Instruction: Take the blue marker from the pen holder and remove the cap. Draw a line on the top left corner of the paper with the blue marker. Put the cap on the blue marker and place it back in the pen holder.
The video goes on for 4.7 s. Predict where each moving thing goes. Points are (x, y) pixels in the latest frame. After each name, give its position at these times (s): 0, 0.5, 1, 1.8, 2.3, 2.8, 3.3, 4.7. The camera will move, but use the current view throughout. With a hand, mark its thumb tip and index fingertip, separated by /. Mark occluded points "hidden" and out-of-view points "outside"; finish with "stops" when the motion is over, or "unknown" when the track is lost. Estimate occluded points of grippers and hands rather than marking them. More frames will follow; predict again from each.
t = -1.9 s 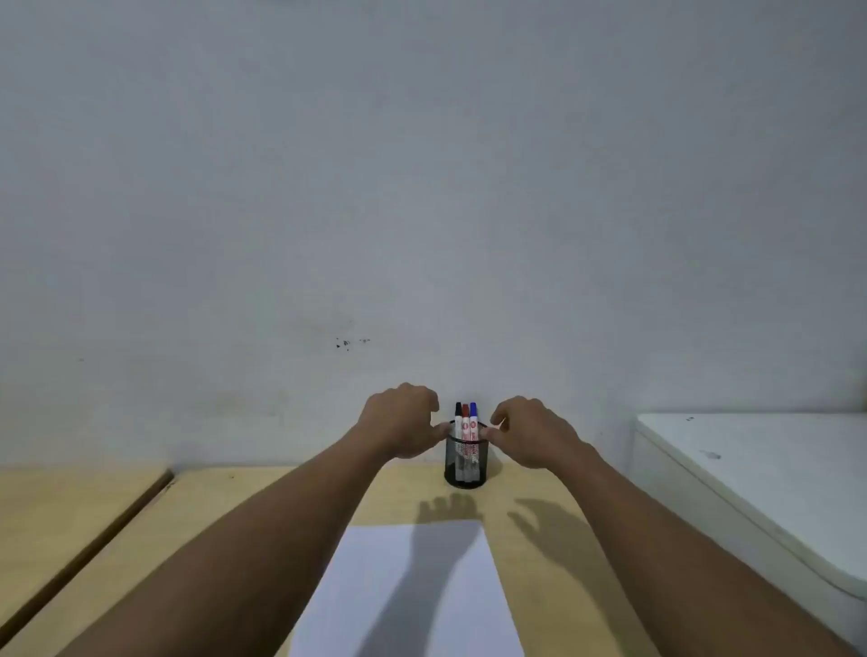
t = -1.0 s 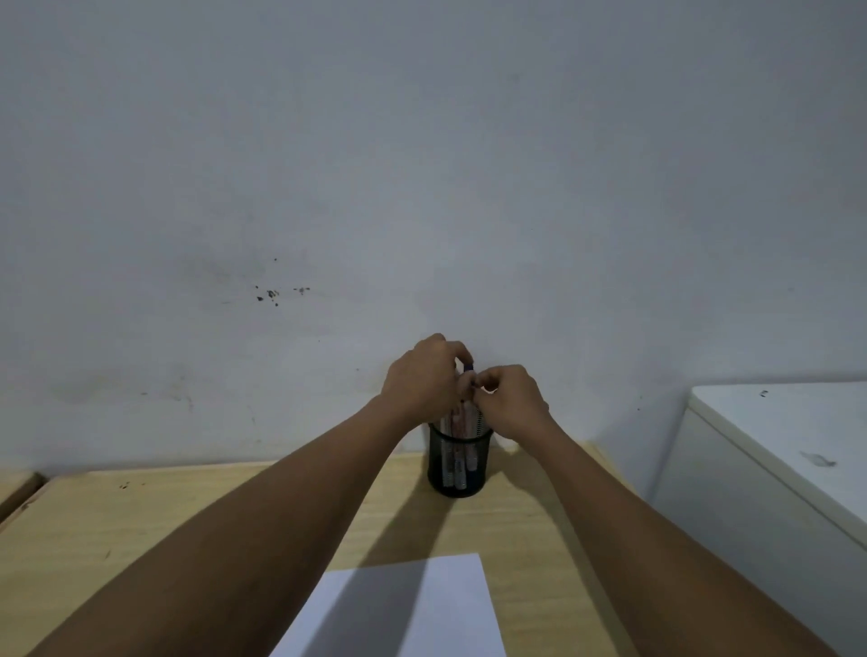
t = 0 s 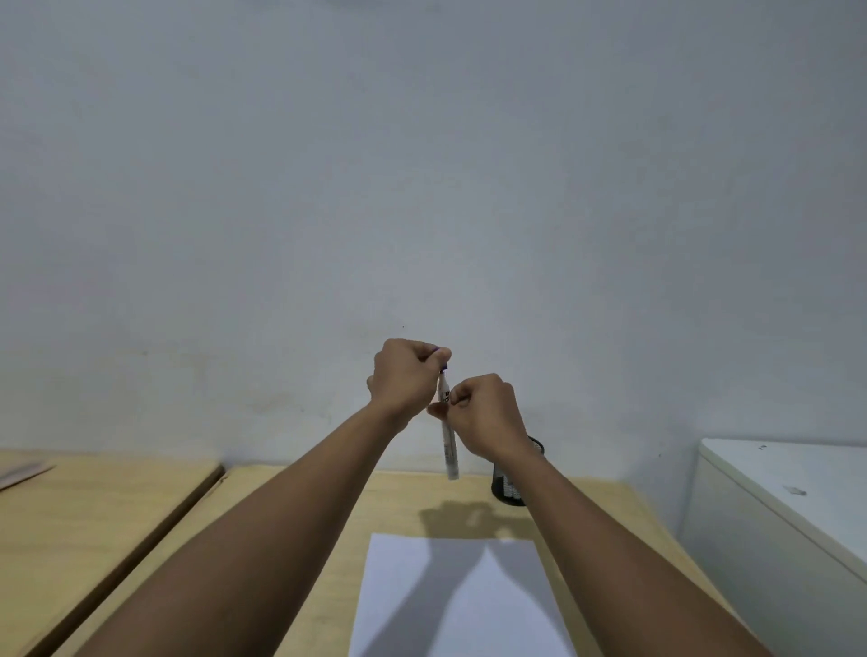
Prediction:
blue marker: (448, 427) (430, 485) (434, 494) (413, 495) (411, 495) (409, 498) (442, 448) (553, 421)
blue marker cap: (443, 364) (368, 480) (357, 513) (357, 516) (357, 516) (357, 516) (357, 516) (499, 431)
left hand: (446, 349)/(450, 366) (370, 476)/(370, 481) (360, 509)/(354, 495) (383, 576)/(374, 550) (384, 579)/(372, 550) (384, 579)/(372, 550) (375, 512)/(356, 489) (507, 428)/(506, 425)
right hand: (445, 409)/(458, 422) (422, 463)/(420, 467) (436, 464)/(435, 459) (385, 508)/(386, 524) (383, 507)/(386, 518) (380, 513)/(384, 521) (413, 449)/(408, 463) (535, 410)/(528, 450)

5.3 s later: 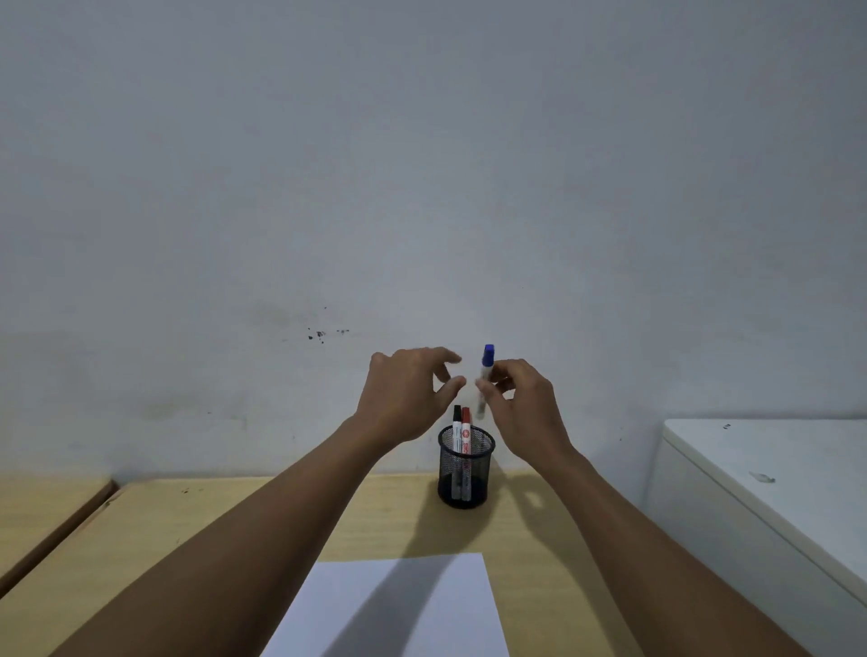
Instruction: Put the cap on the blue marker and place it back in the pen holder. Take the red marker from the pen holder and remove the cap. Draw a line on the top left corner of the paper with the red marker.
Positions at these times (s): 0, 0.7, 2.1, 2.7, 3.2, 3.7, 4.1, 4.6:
blue marker: (485, 387) (477, 441) hidden (470, 450) stops
blue marker cap: (488, 355) (477, 404) hidden (468, 414) stops
red marker: (466, 454) (466, 449) (430, 425) (403, 483) (396, 502) (376, 498) (343, 512) (340, 520)
red marker cap: (466, 415) (465, 415) (357, 418) (337, 465) (304, 502) (281, 529) (270, 540) (270, 540)
left hand: (465, 371)/(461, 351) (460, 413)/(465, 408) (349, 402)/(352, 405) (331, 454)/(331, 464) (285, 515)/(276, 512) (281, 535)/(275, 507) (283, 595)/(274, 559) (287, 602)/(280, 582)
right hand: (481, 380)/(482, 378) (477, 424)/(472, 391) (385, 409)/(382, 416) (352, 492)/(352, 463) (356, 520)/(359, 500) (343, 503)/(345, 512) (305, 521)/(306, 549) (303, 527)/(302, 560)

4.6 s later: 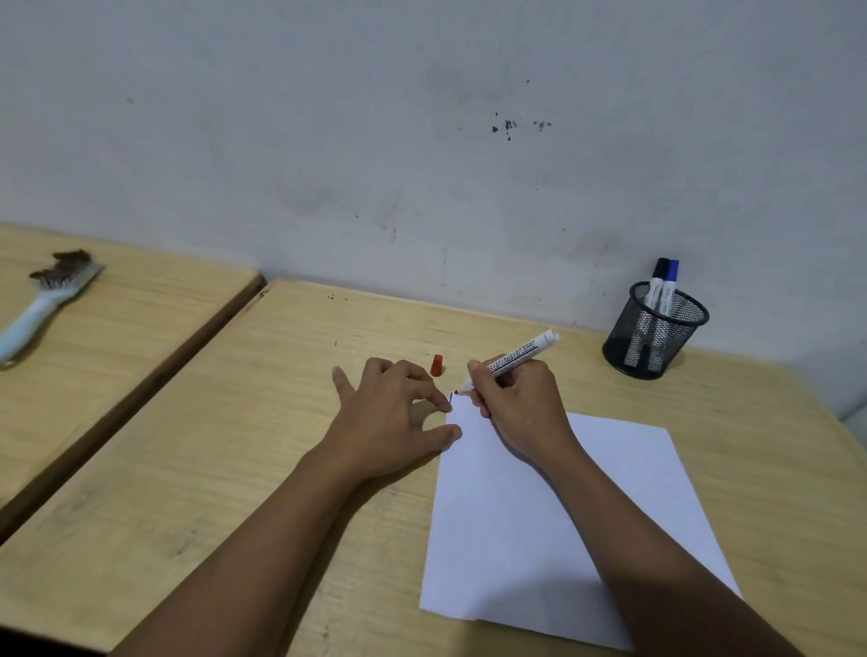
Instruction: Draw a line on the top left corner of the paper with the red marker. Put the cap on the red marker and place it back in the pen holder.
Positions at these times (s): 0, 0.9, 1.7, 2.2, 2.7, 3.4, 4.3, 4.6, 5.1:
red marker: (509, 360) (513, 362) (716, 332) outside outside outside (696, 293) (680, 311) (671, 315)
red marker cap: (436, 364) (436, 364) (546, 324) outside outside outside (705, 254) (691, 268) (681, 273)
black marker: (648, 312) (648, 312) (648, 312) (648, 312) (648, 312) (648, 312) (648, 312) (655, 313) (670, 279)
black marker cap: (661, 268) (661, 268) (661, 268) (661, 268) (661, 268) (661, 268) (661, 268) (662, 269) (668, 228)
left hand: (463, 428)/(449, 407) (461, 428)/(439, 405) (552, 327)/(543, 314) outside/(865, 254) outside outside (672, 278)/(656, 258) (667, 285)/(661, 260) (677, 234)/(676, 215)
right hand: (473, 360)/(470, 391) (475, 364)/(473, 388) (656, 306)/(643, 332) outside outside outside (696, 277)/(708, 238) (685, 287)/(695, 251) (721, 258)/(725, 227)

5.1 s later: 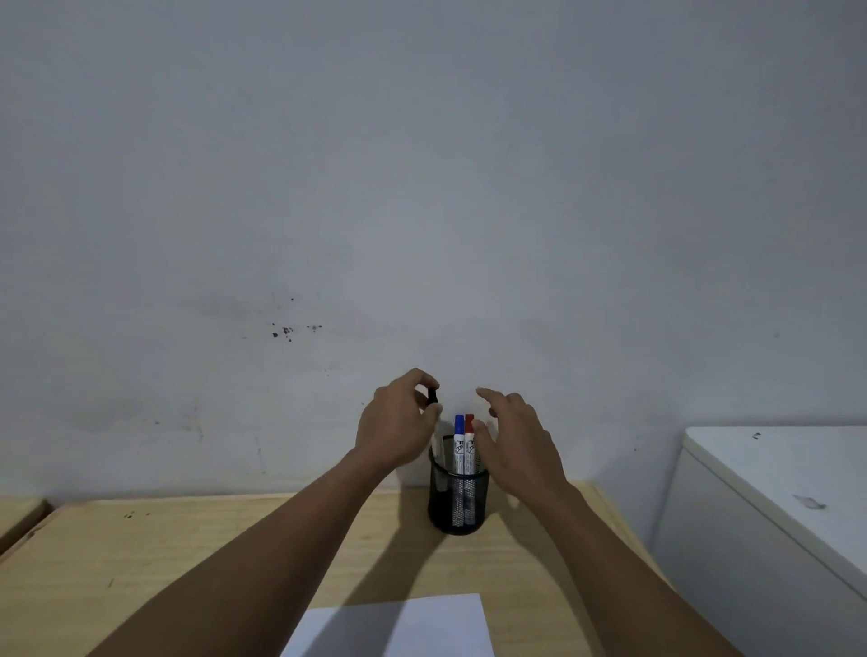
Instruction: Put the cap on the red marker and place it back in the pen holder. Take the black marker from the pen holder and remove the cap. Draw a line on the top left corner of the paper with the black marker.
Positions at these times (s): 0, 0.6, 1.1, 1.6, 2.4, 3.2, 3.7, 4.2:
black marker: (438, 442) (413, 493) (362, 602) (330, 580) (347, 561) (307, 559) (301, 559) (297, 562)
black marker cap: (432, 396) (326, 485) (263, 573) (250, 548) (219, 578) stops
left hand: (438, 400)/(436, 383) (322, 461)/(324, 463) (267, 550)/(272, 540) (254, 524)/(259, 545) (230, 569)/(228, 562) outside/(231, 638) outside/(235, 652) outside/(232, 654)
right hand: (476, 415)/(479, 386) (377, 456)/(367, 460) (319, 552)/(313, 560) (280, 583)/(276, 549) (311, 578)/(321, 556) (271, 597)/(285, 584) (268, 596)/(279, 584) (267, 602)/(271, 593)

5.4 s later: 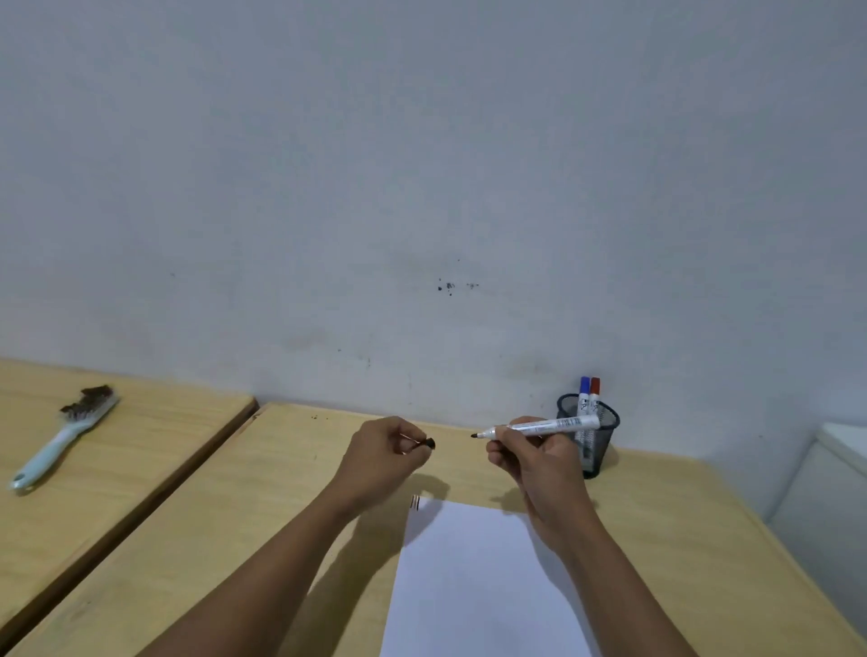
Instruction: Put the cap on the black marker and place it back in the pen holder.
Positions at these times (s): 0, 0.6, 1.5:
black marker: (538, 428) (646, 409) (660, 363)
black marker cap: (428, 443) (567, 433) (675, 331)
left hand: (429, 447)/(427, 442) (567, 438)/(567, 433) (621, 407)/(605, 371)
right hand: (495, 430)/(500, 431) (588, 415)/(581, 427) (650, 358)/(658, 354)

